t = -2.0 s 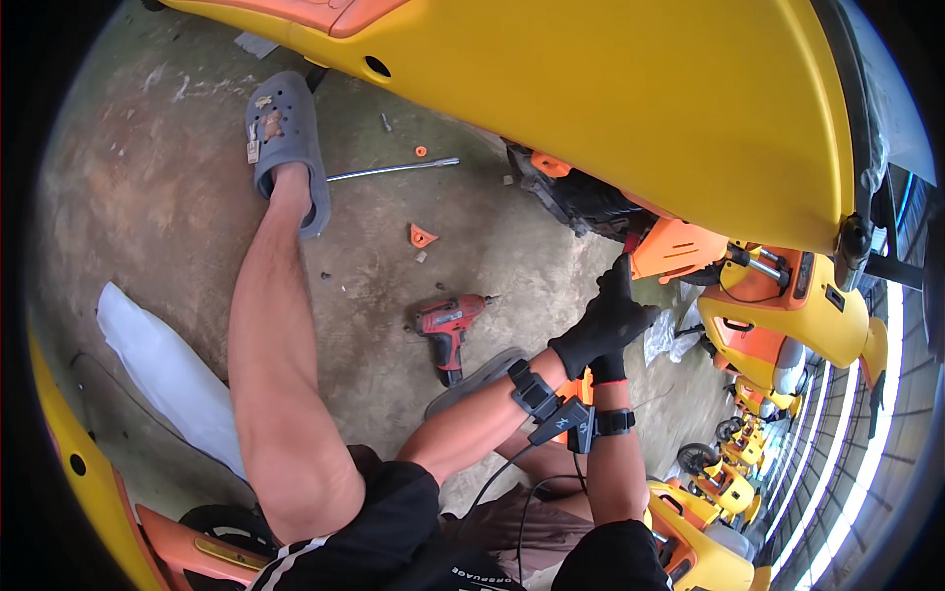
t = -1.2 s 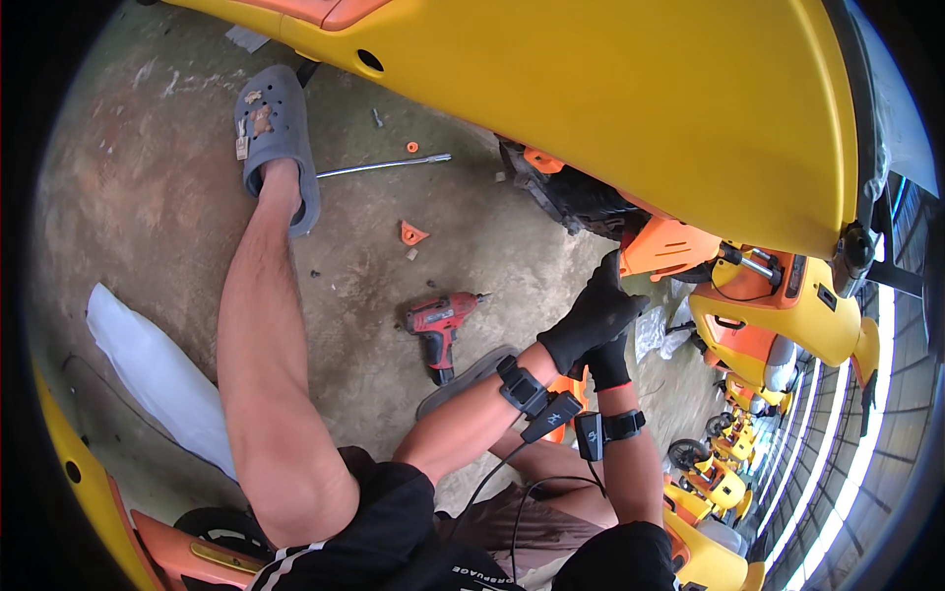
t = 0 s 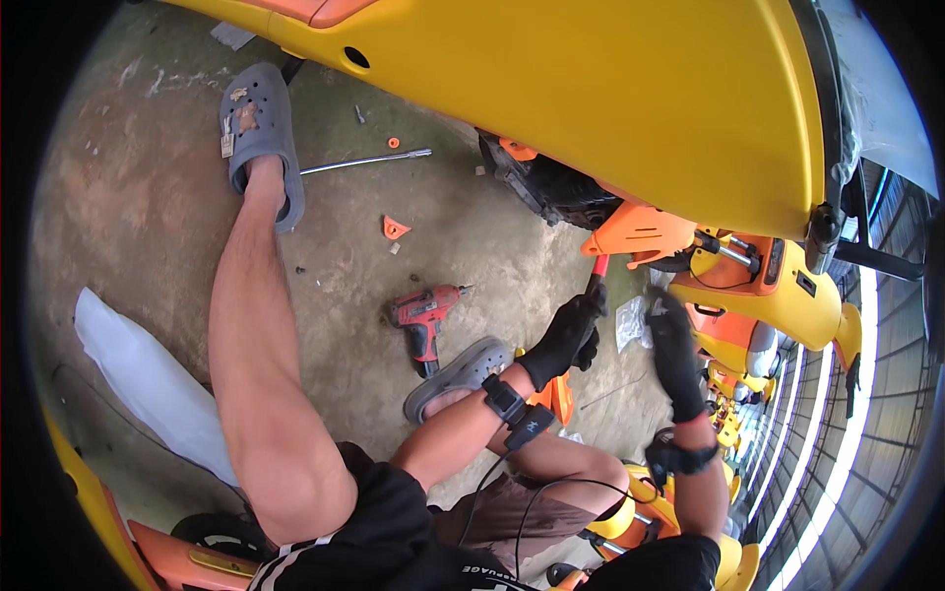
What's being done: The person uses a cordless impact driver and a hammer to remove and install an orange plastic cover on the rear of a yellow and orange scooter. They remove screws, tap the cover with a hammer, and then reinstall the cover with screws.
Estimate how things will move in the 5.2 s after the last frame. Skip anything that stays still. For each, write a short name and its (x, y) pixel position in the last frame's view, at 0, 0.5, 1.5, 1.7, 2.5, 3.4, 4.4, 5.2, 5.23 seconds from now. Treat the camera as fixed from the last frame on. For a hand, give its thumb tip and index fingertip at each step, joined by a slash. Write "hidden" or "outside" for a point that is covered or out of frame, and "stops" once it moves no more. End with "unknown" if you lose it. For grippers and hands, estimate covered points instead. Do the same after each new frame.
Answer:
red and black claw hammer: (598, 275) (595, 274) (591, 280) (600, 280) (591, 279) (588, 265) (600, 248) (552, 262) (549, 262)
left hand: (599, 295)/(597, 317) (605, 305)/(587, 321) (590, 327)/(581, 332) (591, 331)/(584, 330) (591, 308)/(587, 305) (582, 278)/(587, 307) (607, 267)/(605, 305) (545, 288)/(530, 279) (540, 286)/(525, 275)
right hand: (659, 316)/(659, 293) (930, 257)/(915, 215) (901, 239)/(918, 235) (898, 240)/(915, 236) (685, 240)/(653, 238) (676, 249)/(655, 245) (894, 288)/(889, 262) (724, 355)/(712, 342) (710, 361)/(697, 348)

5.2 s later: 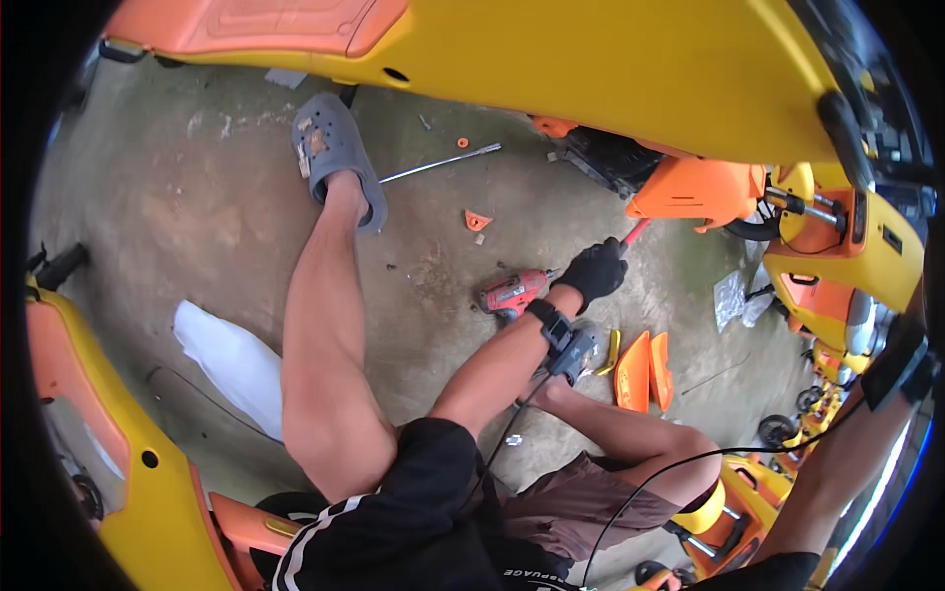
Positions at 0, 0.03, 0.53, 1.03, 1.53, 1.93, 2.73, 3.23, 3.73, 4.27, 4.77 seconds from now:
red and black claw hammer: (631, 236) (628, 237) (572, 271) (603, 270) stops
red cordless impact driver: (512, 293) (512, 293) (512, 293) (512, 293) (512, 293) (512, 293) (520, 276) (597, 303) (535, 294) (508, 291) (539, 279)
left hand: (628, 263)/(613, 256) (623, 262)/(608, 253) (549, 298)/(540, 281) (308, 297)/(312, 271) (391, 287)/(398, 273) (474, 269)/(484, 265) (453, 311)/(442, 299) (483, 276)/(482, 265) (462, 248)/(468, 251) (477, 337)/(464, 307) (501, 308)/(494, 304)
right hand: (806, 319)/(794, 306) (793, 327)/(780, 314) (733, 352)/(718, 348) (817, 349)/(805, 347) (527, 331)/(535, 330) (526, 332)/(530, 315) (514, 310)/(519, 317) (599, 329)/(615, 282) (559, 294)/(553, 290) (514, 304)/(516, 300) (555, 295)/(542, 283)

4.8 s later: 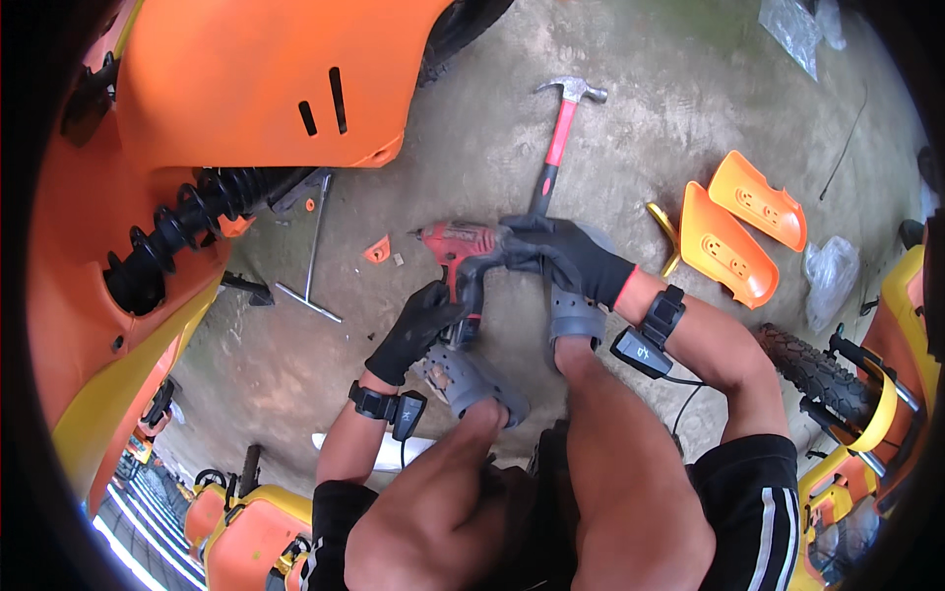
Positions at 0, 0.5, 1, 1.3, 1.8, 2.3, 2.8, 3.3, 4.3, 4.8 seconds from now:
red cordless impact driver: (465, 253) (473, 229) (554, 305) (557, 305) (547, 299) (543, 298) (537, 306) (510, 314) (448, 275) (427, 285)
left hand: (465, 304)/(462, 299) (478, 303)/(473, 274) (407, 268)/(430, 253) (399, 263)/(426, 248) (411, 245)/(444, 236) (410, 250)/(433, 242) (410, 249)/(439, 249) (391, 215)/(429, 198) (334, 172)/(342, 187) (298, 193)/(308, 205)
right hand: (513, 241)/(499, 229) (458, 269)/(446, 259) (581, 349)/(542, 295) (574, 348)/(541, 306) (561, 341)/(525, 275) (561, 345)/(529, 297) (551, 341)/(527, 299) (533, 316)/(510, 269) (460, 295)/(454, 236) (438, 310)/(438, 257)

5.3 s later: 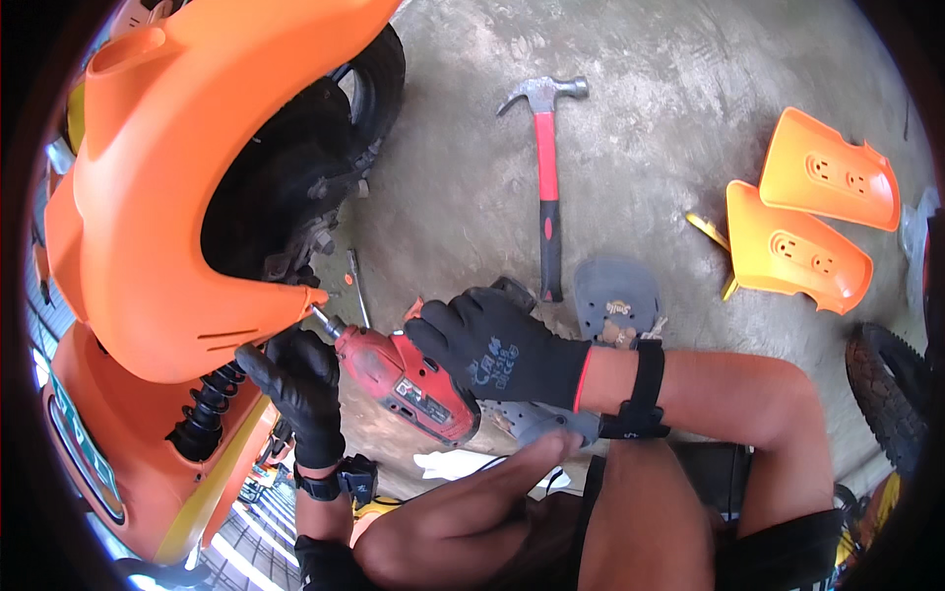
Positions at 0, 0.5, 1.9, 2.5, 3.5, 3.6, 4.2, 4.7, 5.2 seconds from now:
red cordless impact driver: (409, 380) (406, 379) (393, 377) (469, 407) outside outside outside stops
left hand: (253, 344)/(276, 317) (221, 365)/(265, 335) (278, 343)/(273, 320) (329, 486)/(332, 473) outside outside outside outside outside
right hand: (442, 355)/(429, 327) (436, 346)/(426, 321) (440, 361)/(419, 325) (537, 368)/(494, 313) outside outside outside outside outside

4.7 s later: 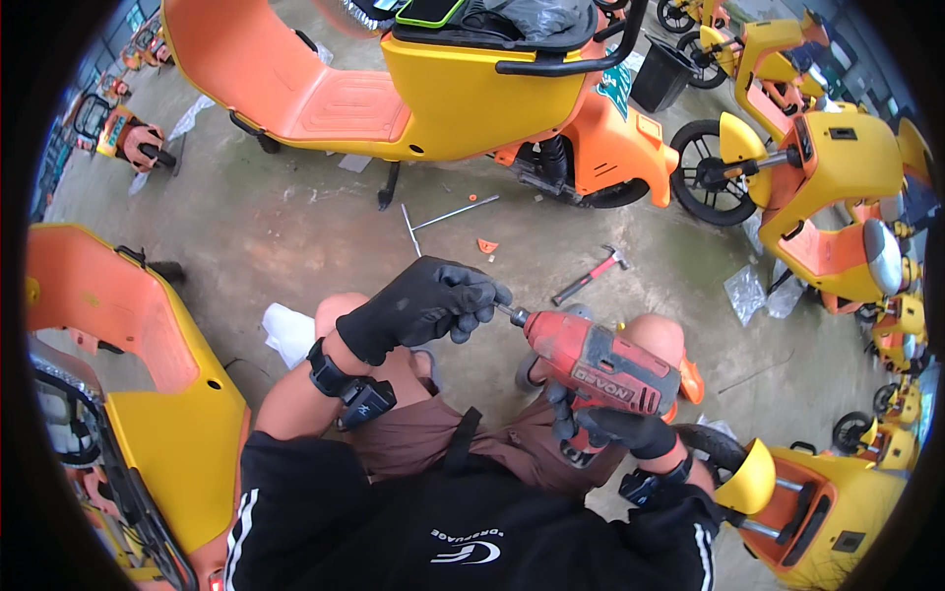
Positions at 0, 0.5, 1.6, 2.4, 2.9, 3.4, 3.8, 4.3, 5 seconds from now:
red cordless impact driver: (598, 366) (576, 365) (462, 222) (454, 201) (454, 210) (462, 244) (495, 267) stops
left hand: (490, 292)/(500, 299) (474, 279)/(489, 289) (471, 168)/(481, 177) (466, 199)/(453, 178) (458, 220)/(450, 193) (458, 162)/(450, 160) (487, 177)/(495, 138) (485, 139)/(493, 137) (497, 145)/(502, 152)
right hand: (581, 420)/(559, 371) (547, 415)/(541, 361) (449, 239)/(470, 222) (442, 221)/(458, 212) (429, 218)/(438, 221) (452, 271)/(471, 262) (564, 222)/(566, 224) (666, 167)/(654, 151) (513, 165)/(513, 163)

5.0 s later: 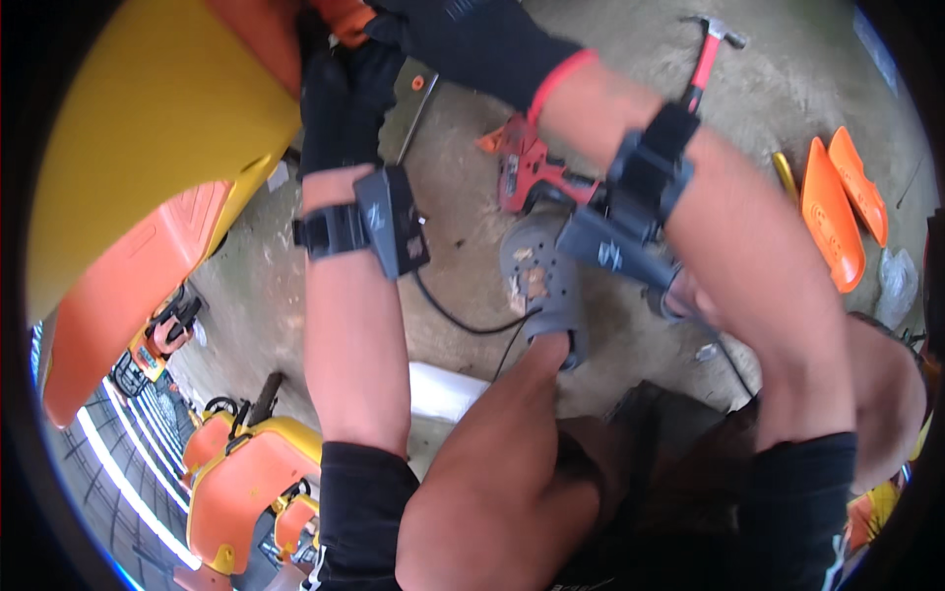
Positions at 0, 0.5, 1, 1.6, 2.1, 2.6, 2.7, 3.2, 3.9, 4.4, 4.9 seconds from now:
long orange plastic cover: (831, 217) (831, 217) (831, 217) (831, 217) (831, 217) (831, 217) (831, 217) (823, 204) (703, 171) (593, 126) (526, 62)
left hand: (327, 26)/(364, 11) (346, 35)/(345, 13) (387, 21)/(374, 16) (366, 65)/(358, 46) (370, 153)/(389, 170) (442, 207)/(448, 215) (428, 221)/(437, 230) (296, 393)/(308, 378) (515, 216)/(504, 162) (445, 197)/(444, 160) (354, 137)/(372, 108)
right hand: (382, 20)/(383, 15) (393, 5)/(399, 3) (397, 10)/(403, 2) (381, 23)/(375, 14) (768, 141)/(738, 107) (789, 270)/(793, 241) (791, 217)/(801, 192) (799, 223)/(801, 215) outside (723, 85)/(697, 53) (640, 48)/(628, 1)

